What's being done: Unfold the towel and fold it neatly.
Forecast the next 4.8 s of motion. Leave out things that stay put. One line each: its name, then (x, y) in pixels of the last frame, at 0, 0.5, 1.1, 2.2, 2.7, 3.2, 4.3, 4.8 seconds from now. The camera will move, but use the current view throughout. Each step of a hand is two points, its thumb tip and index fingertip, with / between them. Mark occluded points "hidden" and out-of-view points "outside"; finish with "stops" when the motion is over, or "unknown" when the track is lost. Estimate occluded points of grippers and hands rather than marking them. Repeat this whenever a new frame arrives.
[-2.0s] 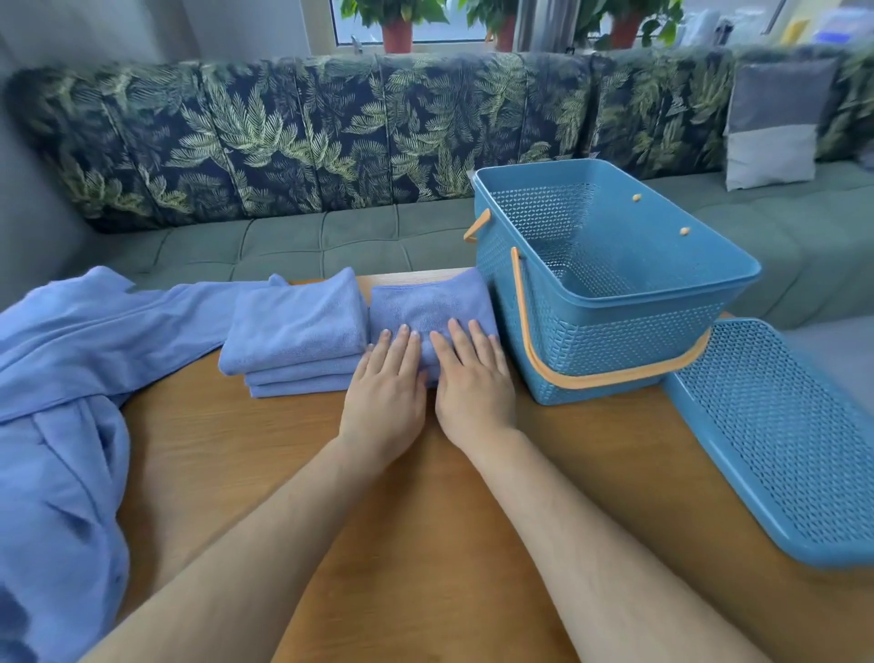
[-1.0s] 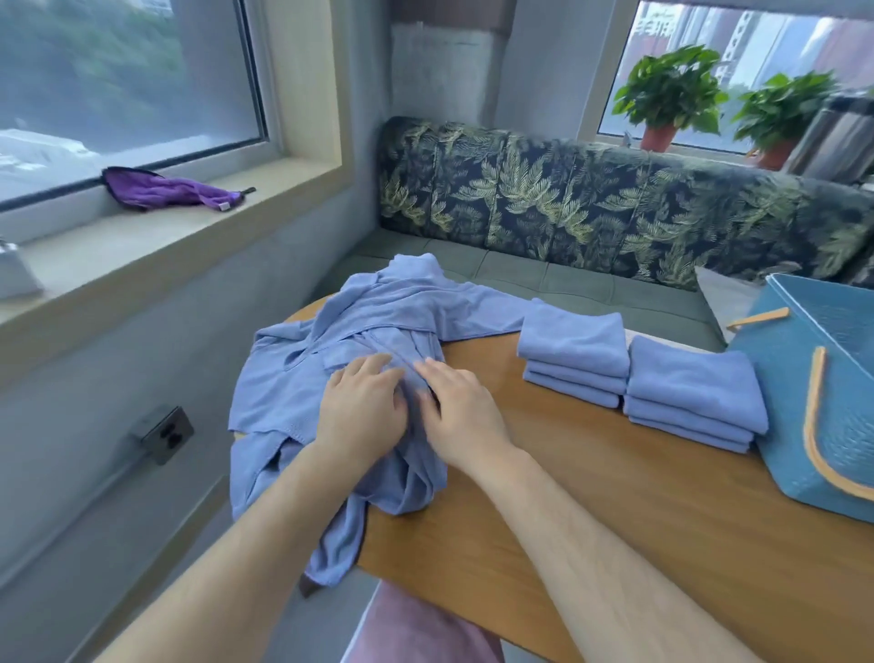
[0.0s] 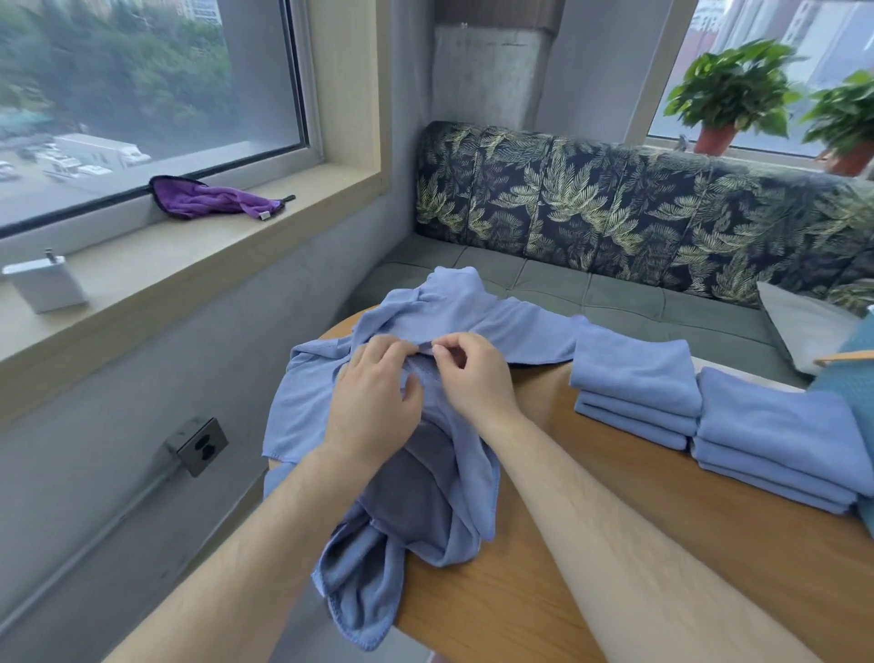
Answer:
blue microfiber towel: (471, 328) (487, 387) (534, 526) (544, 574) (593, 550) (624, 448) (649, 463) (653, 463)
left hand: (408, 379)/(411, 355) (488, 451)/(488, 449) (600, 548)/(576, 525) (598, 530)/(576, 545) (600, 459)/(587, 493) (589, 311)/(598, 329) (623, 320)/(663, 321) (610, 549)/(629, 531)
right hand: (441, 349)/(435, 351) (533, 446)/(533, 450) (638, 613)/outside (732, 585)/(745, 602) outside outside outside outside

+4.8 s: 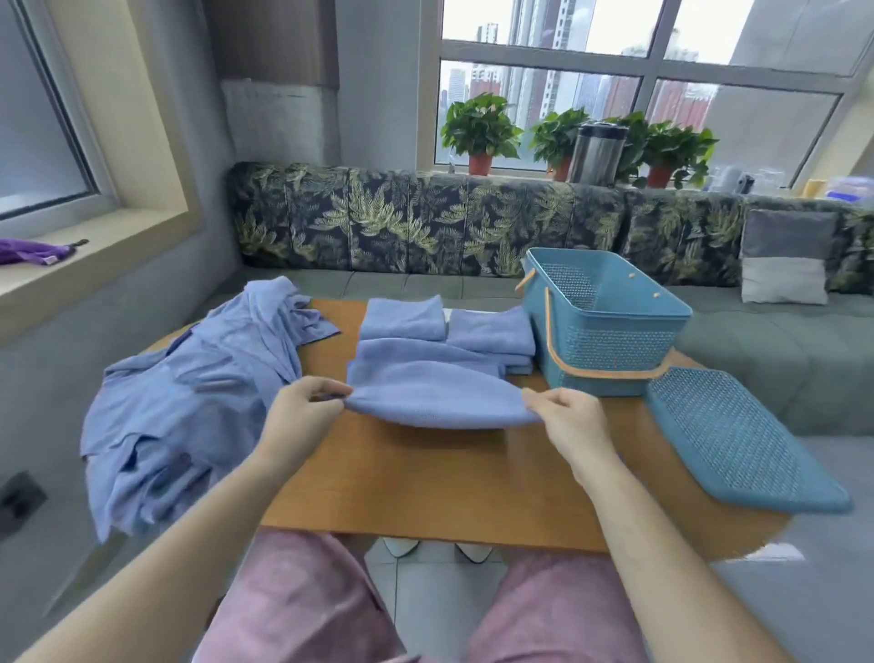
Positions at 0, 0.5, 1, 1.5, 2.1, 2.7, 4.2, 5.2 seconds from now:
blue microfiber towel: (434, 390) (428, 438) (428, 439) (429, 473) (434, 482) (438, 476) (439, 465) (436, 476)
left hand: (340, 405)/(355, 395) (351, 474)/(359, 467) (406, 452)/(402, 437) (431, 475)/(420, 455) (388, 406)/(376, 406) (371, 400)/(370, 397) (371, 380)/(366, 384) (365, 392)/(366, 391)
right hand: (524, 393)/(530, 410) (510, 483)/(510, 479) (462, 451)/(464, 428) (458, 462)/(461, 443) (493, 408)/(496, 409) (503, 397)/(502, 397) (508, 385)/(512, 388) (506, 406)/(500, 401)

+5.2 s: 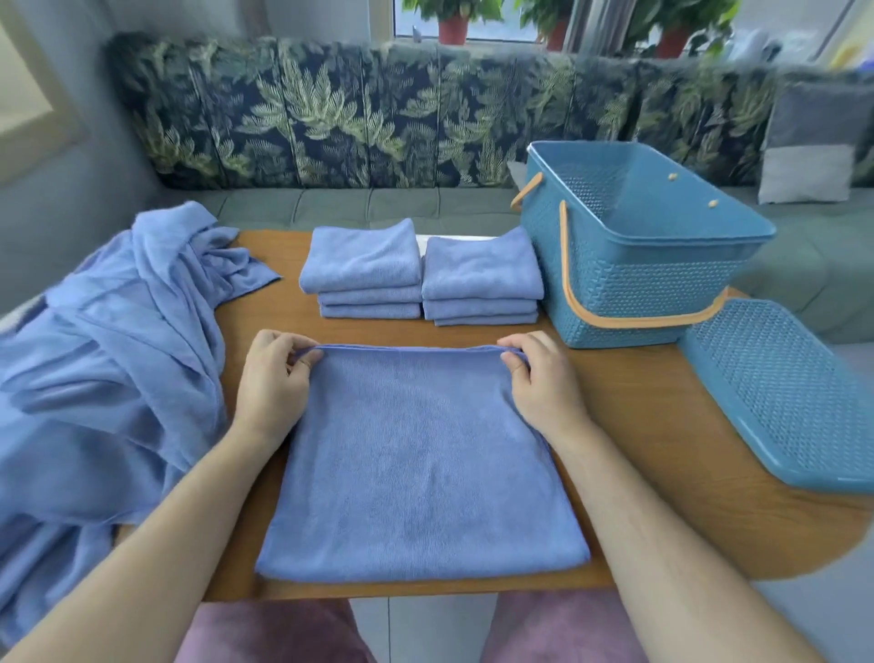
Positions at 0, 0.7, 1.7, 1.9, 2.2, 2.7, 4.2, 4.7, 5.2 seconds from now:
blue microfiber towel: (421, 458) (418, 367) (423, 355) (424, 256) (427, 330) (440, 509) (439, 439) (438, 439) (432, 452)
left hand: (313, 351)/(315, 350) (228, 167)/(227, 174) (189, 110)/(179, 113) (193, 89)/(189, 93) (232, 295)/(234, 296) (262, 509)/(263, 517) (439, 433)/(436, 390) (385, 440)/(381, 387) (402, 451)/(401, 425)
right hand: (511, 356)/(502, 349) (607, 190)/(607, 193) (662, 128)/(656, 133) (665, 119)/(654, 123) (618, 321)/(612, 316) (610, 523)/(605, 526) (462, 437)/(469, 391) (514, 447)/(524, 401) (463, 459)/(449, 423)

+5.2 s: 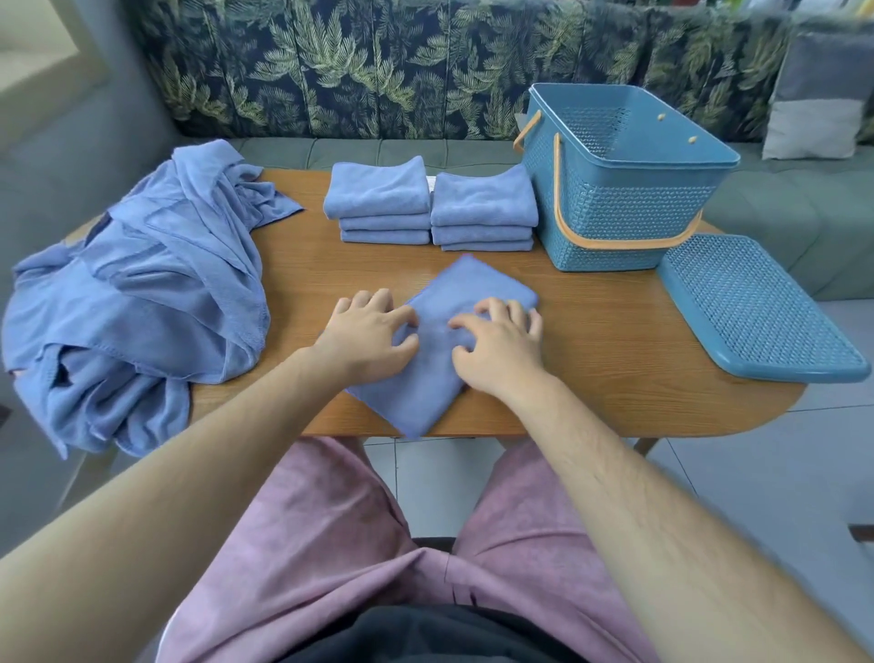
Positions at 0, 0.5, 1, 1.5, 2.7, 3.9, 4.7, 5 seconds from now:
blue microfiber towel: (437, 344) (432, 349) (432, 352) (441, 359) (440, 313) (472, 171) (481, 189) (482, 183)
left hand: (413, 338)/(412, 326) (421, 365)/(416, 339) (385, 444)/(401, 402) (388, 366)/(378, 334) (432, 311)/(437, 280) (446, 182)/(448, 157) (470, 215)/(463, 221) (473, 197)/(466, 209)
right hand: (461, 349)/(450, 325) (448, 366)/(447, 342) (490, 439)/(451, 409) (483, 385)/(507, 343) (454, 314)/(456, 283) (491, 201)/(498, 172) (489, 210)/(492, 203) (488, 207)/(483, 188)

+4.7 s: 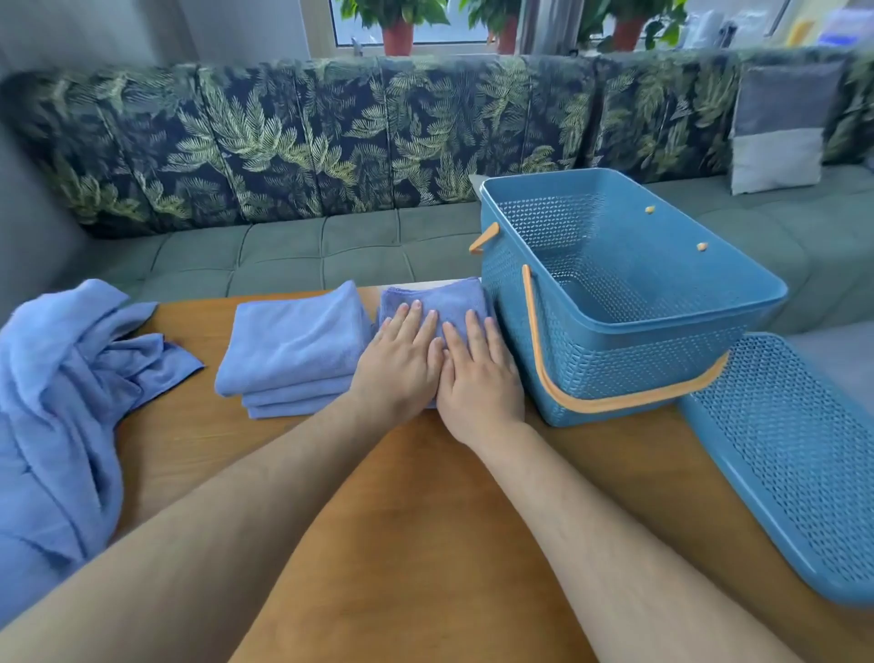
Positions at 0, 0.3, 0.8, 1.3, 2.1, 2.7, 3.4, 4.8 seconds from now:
blue towel with yoga fitness print: hidden hidden outside outside outside outside (266, 595) outside
left hand: (425, 350)/(419, 350) (421, 353)/(417, 353) (131, 484)/(148, 456) outside outside outside (258, 547)/(227, 589) outside
right hand: (448, 352)/(452, 330) (445, 367)/(435, 331) (166, 485)/(146, 433) outside outside (90, 531)/(85, 548) (354, 529)/(362, 504) (570, 228)/(524, 232)

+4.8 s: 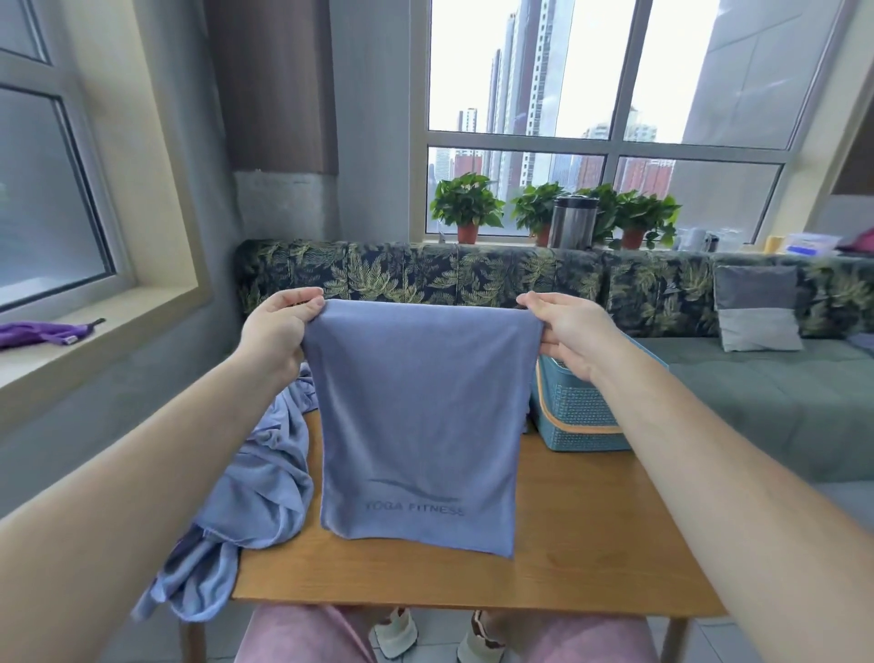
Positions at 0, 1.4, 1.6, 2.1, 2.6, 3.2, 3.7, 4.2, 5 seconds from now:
blue towel with yoga fitness print: (421, 421) (445, 366) (443, 445) (439, 478) (442, 496) (440, 526) (443, 556) (443, 557) (441, 574)
left hand: (324, 301)/(322, 296) (362, 333)/(358, 334) (363, 470)/(359, 471) (362, 520)/(364, 528) (414, 544)/(409, 521) (420, 549)/(418, 512) (399, 541)/(392, 515) (372, 522)/(376, 517) (366, 520)/(369, 516)
right hand: (523, 299)/(517, 304) (541, 342)/(532, 339) (524, 488)/(516, 480) (523, 529)/(513, 526) (483, 547)/(484, 518) (469, 559)/(471, 515) (503, 542)/(501, 517) (514, 528)/(517, 527) (518, 520)/(526, 523)

